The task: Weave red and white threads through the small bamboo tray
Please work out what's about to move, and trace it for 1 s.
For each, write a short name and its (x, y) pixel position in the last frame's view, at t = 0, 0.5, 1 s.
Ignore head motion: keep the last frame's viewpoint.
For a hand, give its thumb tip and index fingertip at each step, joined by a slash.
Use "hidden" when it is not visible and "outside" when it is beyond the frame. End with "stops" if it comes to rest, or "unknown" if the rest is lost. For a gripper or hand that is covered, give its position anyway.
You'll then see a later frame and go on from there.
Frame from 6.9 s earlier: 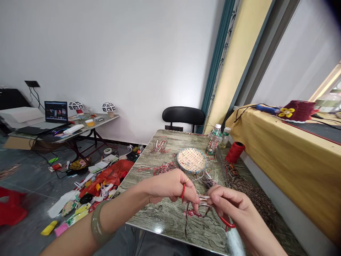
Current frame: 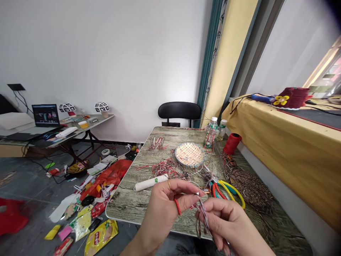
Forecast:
bunch of red, white and dark threads: (202, 213) (196, 197) (196, 198)
left hand: (201, 197)/(200, 192) (191, 190)/(191, 186) (194, 189)/(194, 188)
right hand: (196, 211)/(198, 222) (213, 208)/(210, 221) (193, 197)/(198, 187)

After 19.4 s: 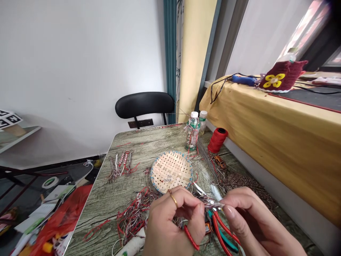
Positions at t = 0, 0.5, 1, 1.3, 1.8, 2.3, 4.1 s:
bunch of red, white and dark threads: (212, 206) (202, 203) (198, 199) (204, 194) (194, 189) (188, 189) (77, 193)
left hand: (200, 205)/(203, 221) (197, 198)/(198, 209) (191, 190)/(192, 199) (186, 185)/(190, 188) (183, 180)/(185, 183) (186, 176)/(186, 180) (55, 199)/(55, 199)
right hand: (225, 205)/(222, 214) (208, 204)/(206, 209) (204, 201)/(203, 204) (220, 194)/(220, 198) (209, 182)/(207, 179) (192, 192)/(193, 204) (191, 197)/(189, 200)

